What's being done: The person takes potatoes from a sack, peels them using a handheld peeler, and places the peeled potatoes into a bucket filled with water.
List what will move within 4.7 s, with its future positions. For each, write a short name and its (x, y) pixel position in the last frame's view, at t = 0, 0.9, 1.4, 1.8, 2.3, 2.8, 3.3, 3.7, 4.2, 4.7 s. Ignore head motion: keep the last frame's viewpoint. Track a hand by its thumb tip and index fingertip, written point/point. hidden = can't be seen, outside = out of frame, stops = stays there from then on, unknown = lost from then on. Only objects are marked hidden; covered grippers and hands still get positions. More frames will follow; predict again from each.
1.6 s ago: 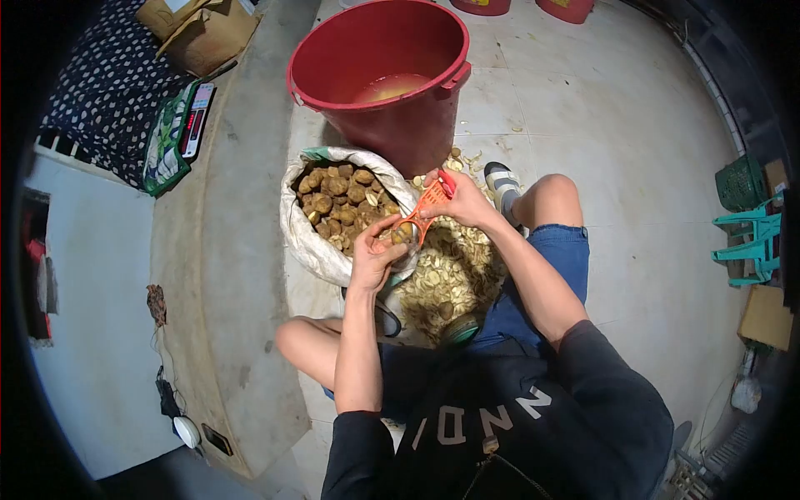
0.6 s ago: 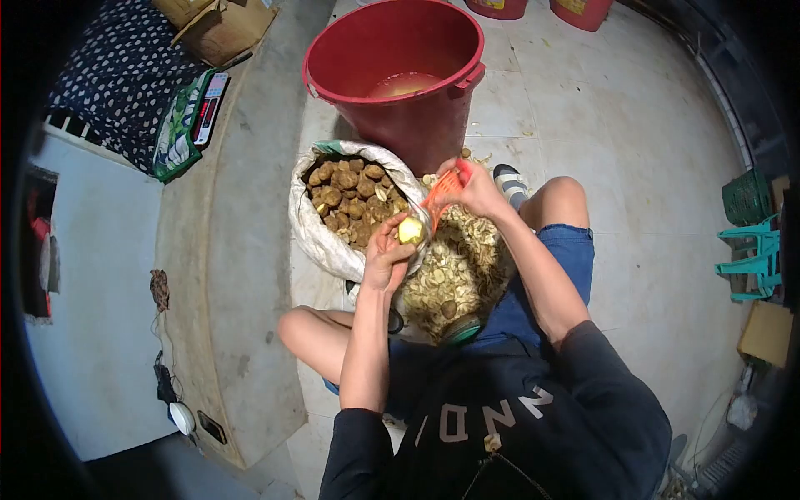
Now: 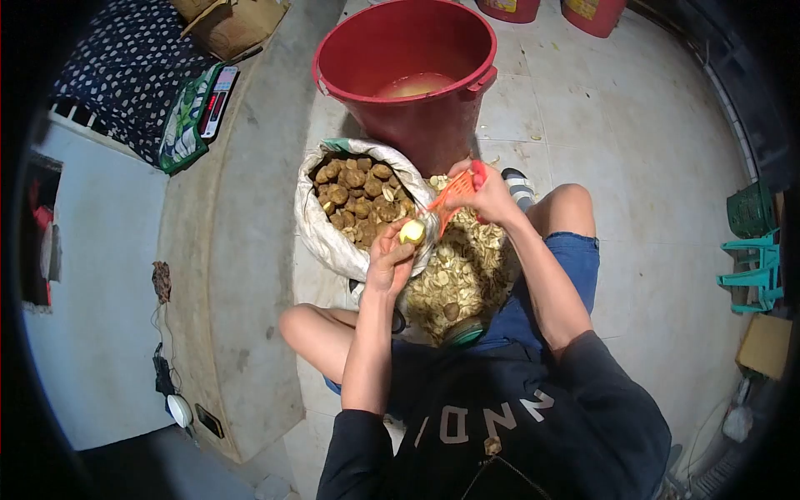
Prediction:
small potato: (412, 232) (415, 230) (411, 232) (415, 234) (410, 230) (399, 224) (423, 247) (406, 230) (415, 235) (418, 236)
left hand: (412, 246)/(409, 219) (414, 246)/(413, 220) (408, 246)/(409, 219) (408, 245)/(410, 217) (404, 243)/(409, 216) (387, 230)/(394, 212) (423, 261)/(421, 233) (392, 242)/(402, 219) (417, 249)/(411, 222) (414, 252)/(415, 225)

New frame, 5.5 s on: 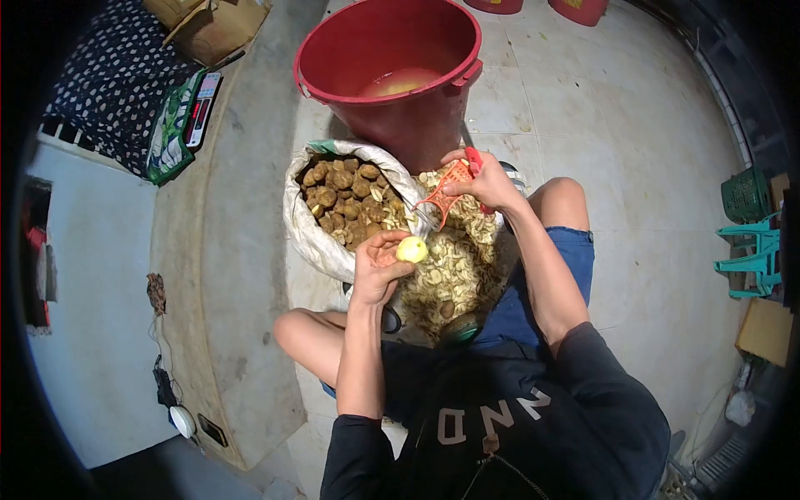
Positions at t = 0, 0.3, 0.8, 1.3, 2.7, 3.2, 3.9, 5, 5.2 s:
orange peeler: (448, 190) (442, 197) (442, 183) (476, 161) (448, 188) (421, 187) (429, 204) (440, 181) (436, 188)
red-handled knife: (474, 160) (463, 167) (476, 159) (515, 144) (475, 157) (444, 165) (454, 175) (471, 156) (464, 163)
small potato: (411, 250) (415, 247) (402, 235) (329, 72) hidden hidden hidden hidden hidden
round potato: hidden hidden hidden hidden hidden (388, 215) (407, 238) (398, 234) (401, 233)
left hand: (415, 268)/(407, 234) (415, 264)/(407, 233) (390, 252)/(398, 226) (332, 97)/(344, 102) (371, 221)/(363, 214) (391, 225)/(384, 197) (408, 258)/(401, 222) (400, 249)/(395, 218) (399, 246)/(396, 219)
right hand: (442, 193)/(442, 166) (437, 204)/(436, 174) (439, 183)/(445, 156) (474, 158)/(483, 140) (451, 178)/(456, 156) (415, 192)/(424, 168) (422, 211)/(427, 182) (434, 188)/(443, 165) (429, 194)/(437, 168)

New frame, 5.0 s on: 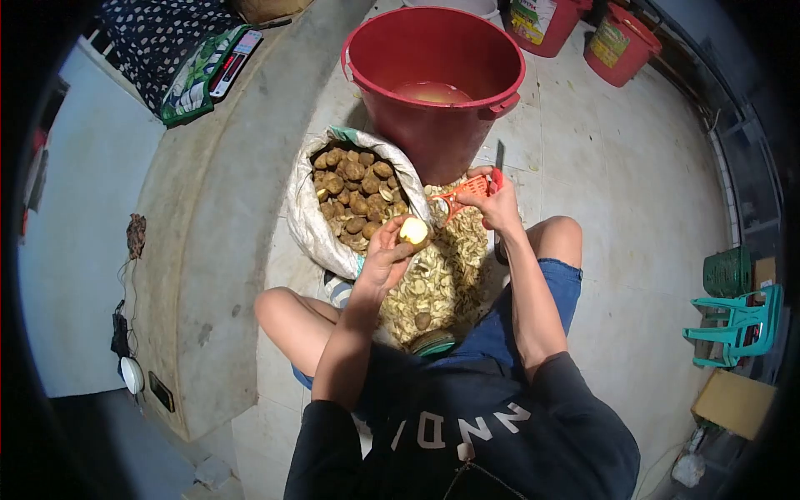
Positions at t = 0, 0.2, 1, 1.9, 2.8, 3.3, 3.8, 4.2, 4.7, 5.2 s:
orange peeler: (462, 194) (457, 199) (458, 199) (454, 202) (461, 197) (462, 195) (452, 208) (465, 195) stops
red-handled knife: (496, 177) (488, 183) (487, 183) (482, 186) (493, 182) (496, 180) (486, 186) (497, 177) stops
right hand: (456, 198)/(468, 179) (450, 203)/(462, 181) (449, 209)/(461, 185) (447, 209)/(456, 186) (452, 202)/(464, 182) (455, 200)/(469, 180) (445, 214)/(454, 189) (461, 197)/(472, 177) stops

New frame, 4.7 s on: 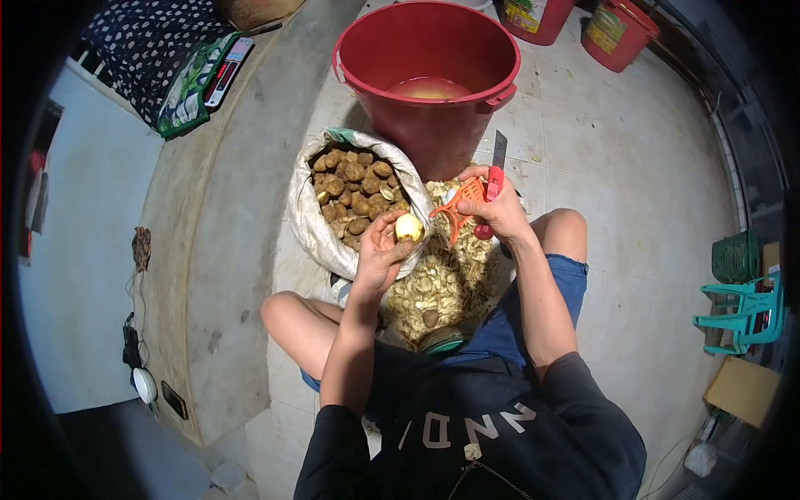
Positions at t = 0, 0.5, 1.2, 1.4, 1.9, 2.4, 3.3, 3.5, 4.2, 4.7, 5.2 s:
orange peeler: (462, 200) (461, 196) (460, 195) (447, 208) (437, 211) (441, 209) (451, 196) (444, 204) (444, 200) (440, 207) (447, 198)
red-handled knife: (495, 177) (498, 175) (495, 177) (488, 194) (469, 195) (474, 190) (490, 179) (480, 184) (481, 184) (474, 185) (482, 179)
round potato: (409, 229) (404, 237) (409, 229) (405, 223) (393, 239) (399, 243) (400, 245) (369, 219) (399, 237) stops
left hand: (411, 247)/(403, 212) (404, 262)/(409, 221) (396, 243)/(406, 217) (389, 234)/(403, 216) (378, 229)/(393, 233) (381, 225)/(391, 227) (379, 222)/(388, 224) (347, 210)/(371, 208) (387, 218)/(391, 221) stops
right hand: (454, 205)/(463, 180) (456, 198)/(467, 176) (454, 202)/(465, 177) (443, 215)/(455, 186) (435, 211)/(445, 188) (440, 203)/(449, 187) (450, 194)/(460, 178) (444, 200)/(453, 182) (441, 201)/(451, 182) (436, 203)/(447, 183) (441, 196)/(450, 178)

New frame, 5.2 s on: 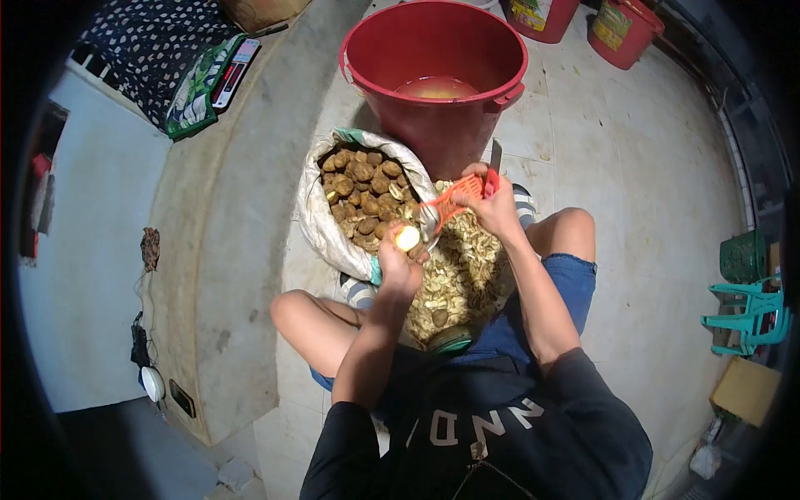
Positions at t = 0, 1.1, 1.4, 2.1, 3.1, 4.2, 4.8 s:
orange peeler: (456, 197) (496, 188) (487, 187) (464, 194) (457, 202) (466, 194) (447, 207)
red-handled knife: (491, 179) (526, 172) (511, 173) (488, 178) (490, 183) (502, 178) (478, 189)
large potato: hidden hidden hidden (406, 206) (416, 243) (432, 246) (415, 219)
left hand: (395, 223)/(401, 222) (378, 202)/(369, 197) (399, 201)/(384, 197) (391, 188)/(404, 186) (411, 224)/(423, 225) (416, 227)/(433, 229) (401, 221)/(412, 205)
right hand: (450, 196)/(459, 177) (497, 185)/(509, 165) (486, 187)/(495, 166) (459, 200)/(472, 176) (457, 201)/(467, 180) (463, 193)/(477, 175) (440, 211)/(452, 188)

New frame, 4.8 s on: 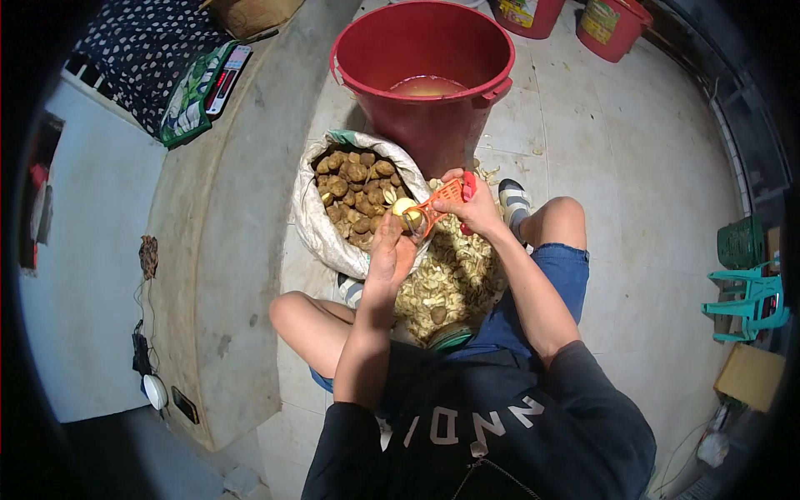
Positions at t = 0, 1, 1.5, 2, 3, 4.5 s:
orange peeler: (439, 201) (455, 188) (454, 191) (453, 191) (454, 199) (453, 190)
red-handled knife: (469, 182) (487, 168) (489, 171) (485, 170) (483, 178) (480, 169)
large potato: (408, 214) (407, 222) (415, 222) (457, 227) (402, 223) (411, 236)
left hand: (394, 216)/(405, 201) (405, 237)/(401, 204) (411, 236)/(412, 205) (400, 222)/(406, 203) (401, 225)/(405, 201) (413, 261)/(407, 217)
right hand: (433, 205)/(443, 183) (449, 191)/(459, 171) (453, 190)/(464, 169) (447, 195)/(457, 173) (449, 198)/(460, 179) (445, 198)/(452, 175)

